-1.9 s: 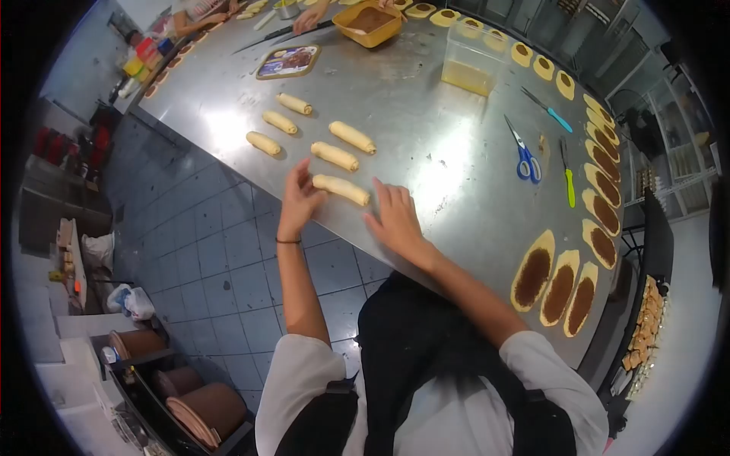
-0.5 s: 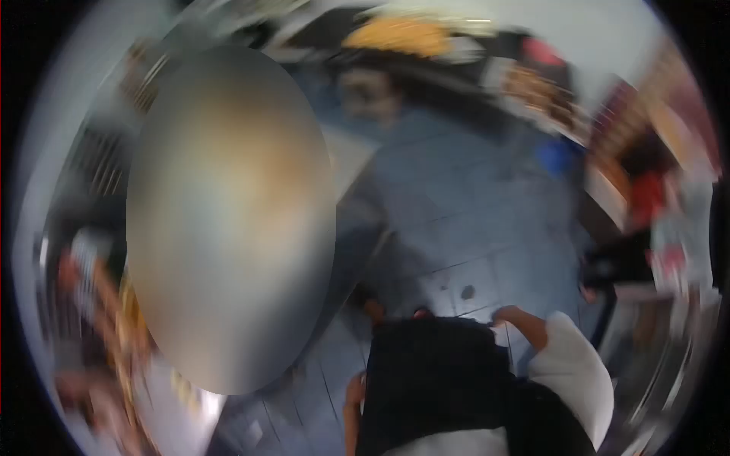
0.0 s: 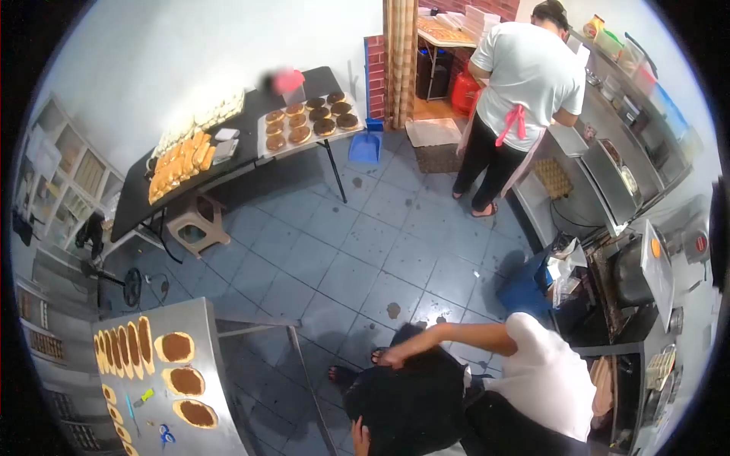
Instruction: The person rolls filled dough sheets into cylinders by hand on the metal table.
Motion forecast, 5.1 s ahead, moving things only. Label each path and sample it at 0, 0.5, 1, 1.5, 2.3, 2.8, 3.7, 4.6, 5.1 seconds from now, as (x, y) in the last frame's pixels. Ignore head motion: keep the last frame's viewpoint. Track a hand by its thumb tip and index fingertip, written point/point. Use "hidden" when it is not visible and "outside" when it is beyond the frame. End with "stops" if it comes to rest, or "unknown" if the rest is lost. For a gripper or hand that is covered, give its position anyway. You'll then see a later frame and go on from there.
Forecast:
left hand: (369, 423)/(371, 413) (331, 429)/(333, 419) (226, 445)/(228, 446) (182, 412)/(178, 412) (176, 417)/(175, 415) (179, 416)/(180, 414) (175, 421)/(178, 418) (178, 423)/(176, 423) (180, 423)/(180, 426)
right hand: (391, 362)/(384, 366) (370, 343)/(362, 335) (250, 406)/(258, 403) (169, 402)/(171, 402) (171, 405)/(171, 406) (168, 411)/(172, 407) (174, 407)/(177, 406) (172, 398)/(170, 399) (176, 404)/(163, 400)

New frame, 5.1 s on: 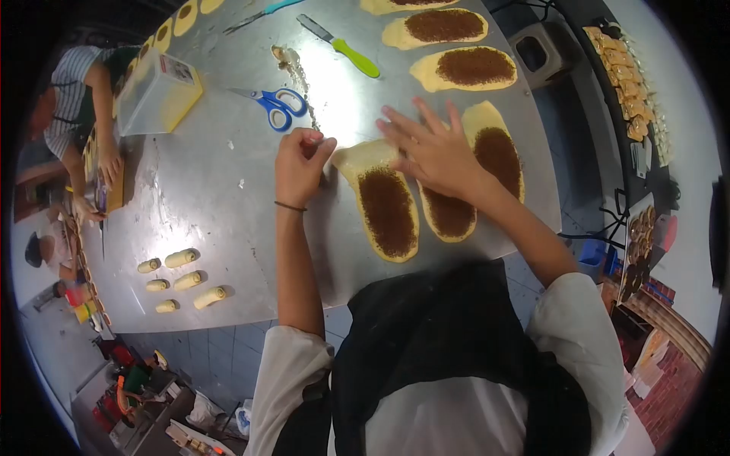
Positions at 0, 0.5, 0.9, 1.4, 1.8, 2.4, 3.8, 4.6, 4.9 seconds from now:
left hand: (335, 147)/(323, 142) (373, 133)/(349, 125) (337, 141)/(309, 136) (340, 164)/(311, 159) (340, 200)/(310, 193) (392, 266)/(377, 233) (383, 252)/(381, 245) (379, 269)/(377, 267) (386, 275)/(379, 273)
right hand: (392, 165)/(384, 124) (394, 166)/(391, 123) (382, 164)/(376, 128) (426, 175)/(423, 134) (429, 261)/(432, 213) (412, 265)/(401, 229) (411, 250)/(413, 243) (424, 262)/(426, 257) (424, 267)/(430, 262)

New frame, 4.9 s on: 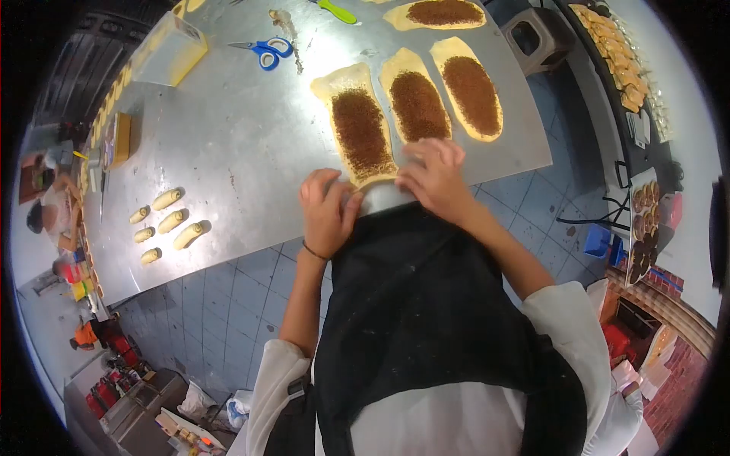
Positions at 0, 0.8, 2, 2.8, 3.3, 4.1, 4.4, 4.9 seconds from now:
dough sheet with chocolate filling: (358, 128) (357, 125) (353, 115) (352, 109) stops
left hand: (357, 195)/(349, 188) (351, 180)/(348, 170) (360, 162)/(355, 152) (354, 148)/(350, 141) (368, 152)/(369, 137) (360, 141)/(363, 131) (362, 155)/(367, 128) (353, 143)/(354, 129)
right hand: (398, 185)/(403, 177) (395, 169)/(392, 159) (383, 154)/(381, 145) (381, 140)/(380, 127) (389, 144)/(389, 132) (383, 135)/(391, 133) (381, 134)/(392, 131) (381, 134)/(383, 125)

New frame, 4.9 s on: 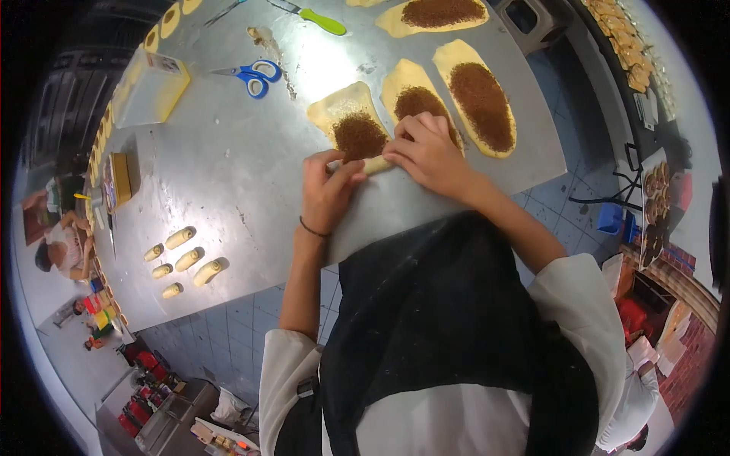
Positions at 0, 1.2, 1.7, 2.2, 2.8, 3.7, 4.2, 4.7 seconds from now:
left hand: (362, 174)/(361, 162) (339, 171)/(339, 163) (355, 186)/(351, 170) (363, 167)/(363, 148) (368, 182)/(374, 169) (360, 180)/(359, 164) (355, 186)/(349, 146) (342, 174)/(334, 157)
right hand: (390, 163)/(391, 152) (393, 164)/(387, 151) (393, 179)/(384, 164) (384, 165)/(373, 149) (396, 178)/(393, 171) (393, 166)/(377, 152) (396, 158)/(374, 144) (392, 151)/(376, 136)

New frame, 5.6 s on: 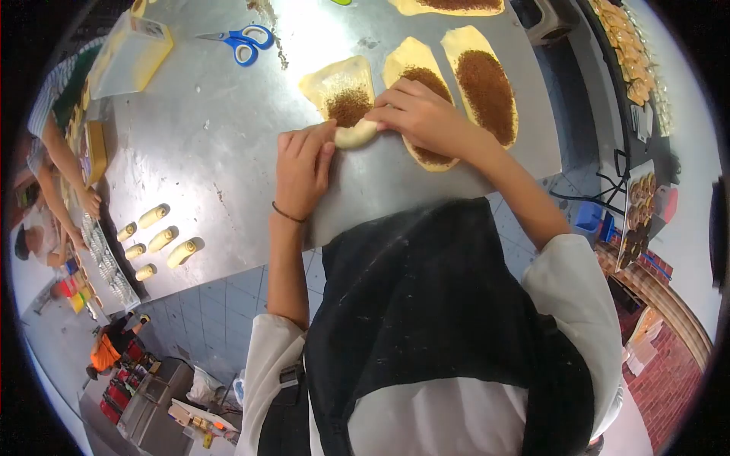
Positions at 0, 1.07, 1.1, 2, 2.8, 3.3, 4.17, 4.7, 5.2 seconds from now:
dough sheet with chocolate filling: (346, 106) (345, 94) (346, 96) (344, 89) (336, 84) (339, 81) (338, 71) (333, 60) (220, 178)
left hand: (331, 142)/(336, 126) (338, 126)/(341, 100) (336, 127)/(339, 98) (329, 107)/(335, 90) (325, 103)/(322, 81) (333, 99)/(326, 65) (331, 86)/(326, 54) (331, 73)/(328, 49) (215, 199)/(201, 183)
right hand: (386, 125)/(374, 117) (380, 112)/(366, 88) (380, 111)/(365, 85) (369, 97)/(354, 88) (361, 97)/(353, 82) (360, 96)/(345, 65) (358, 81)/(334, 53) (335, 73)/(343, 53) (223, 198)/(225, 174)

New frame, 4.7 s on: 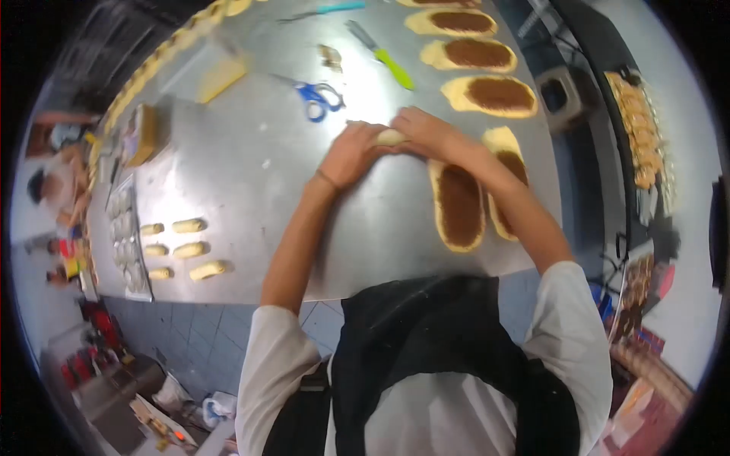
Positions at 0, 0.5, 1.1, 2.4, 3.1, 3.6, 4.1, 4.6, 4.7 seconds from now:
dough sheet with chocolate filling: (389, 138) (268, 219) (235, 231) stops
left hand: (388, 151)/(389, 129) (264, 234)/(255, 216) (185, 269)/(178, 250) (257, 324)/(258, 306) (226, 332)/(226, 312) (274, 320)/(278, 283) (434, 265)/(434, 242) (464, 261)/(453, 214) (464, 254)/(449, 211)
right hand: (389, 151)/(399, 134) (273, 236)/(278, 214) (203, 269)/(185, 256) (226, 291)/(222, 284) (175, 301)/(164, 298) (195, 268)/(170, 270) (481, 273)/(492, 242) (469, 259)/(481, 215) (468, 251)/(480, 211)

